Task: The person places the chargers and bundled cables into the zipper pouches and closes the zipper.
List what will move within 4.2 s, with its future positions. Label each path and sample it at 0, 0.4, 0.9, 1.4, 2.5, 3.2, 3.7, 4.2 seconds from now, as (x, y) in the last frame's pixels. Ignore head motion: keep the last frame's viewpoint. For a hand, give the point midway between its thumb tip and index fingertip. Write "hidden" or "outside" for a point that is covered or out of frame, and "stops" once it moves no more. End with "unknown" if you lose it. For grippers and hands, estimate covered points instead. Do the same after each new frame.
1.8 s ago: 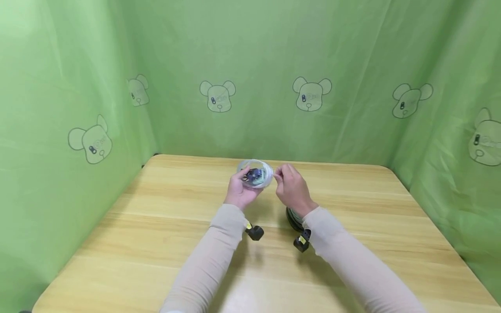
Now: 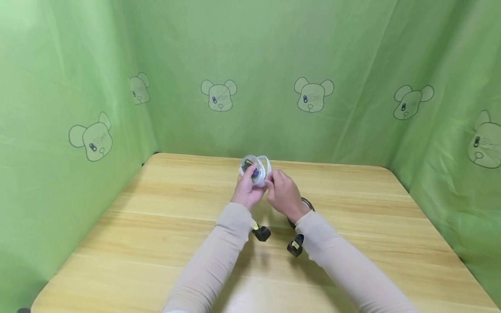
clear pouch with white zipper: (255, 171) (255, 171) (256, 173) (256, 174) (259, 175) (263, 176) stops
left hand: (266, 162) (267, 162) (268, 164) (269, 165) (268, 168) (273, 168) stops
right hand: (279, 181) (281, 180) (284, 178) (285, 177) (289, 172) stops

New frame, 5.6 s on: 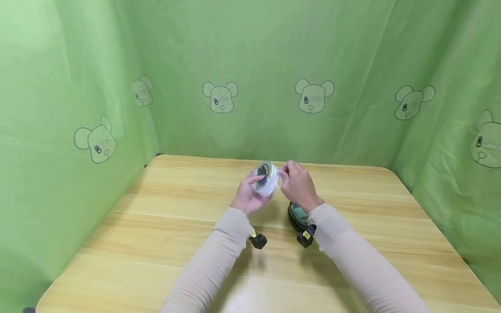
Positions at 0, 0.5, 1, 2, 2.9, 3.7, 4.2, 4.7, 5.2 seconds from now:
right hand: (293, 171) (292, 174) (288, 178) (281, 183) (285, 179) (292, 177) (294, 176) (295, 173) (297, 173)

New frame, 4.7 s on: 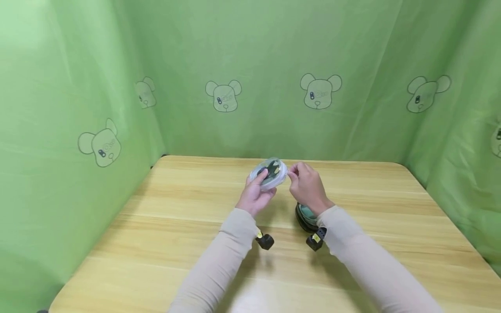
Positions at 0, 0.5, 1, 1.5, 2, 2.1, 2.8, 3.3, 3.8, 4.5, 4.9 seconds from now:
right hand: (301, 172) (304, 172) (303, 173) (297, 178) (293, 182) (293, 182) (294, 181) (296, 179) stops

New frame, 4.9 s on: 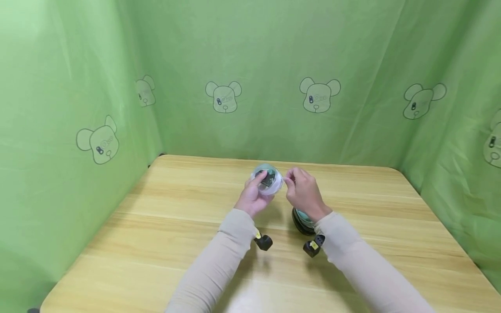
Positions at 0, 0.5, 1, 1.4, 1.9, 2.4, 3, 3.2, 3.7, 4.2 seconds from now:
clear pouch with white zipper: (267, 179) (267, 177) (268, 178) (267, 178) (268, 181) (269, 182) (267, 184) (265, 183) (264, 187) (268, 199)
left hand: (276, 170) (276, 166) (278, 168) (278, 170) (280, 171) (280, 172) (278, 173) (276, 174) (275, 179) (278, 190)
right hand: (298, 179) (294, 181) (292, 182) (293, 181) (295, 180) (296, 181) (297, 183) (299, 181) (304, 181) (315, 183)

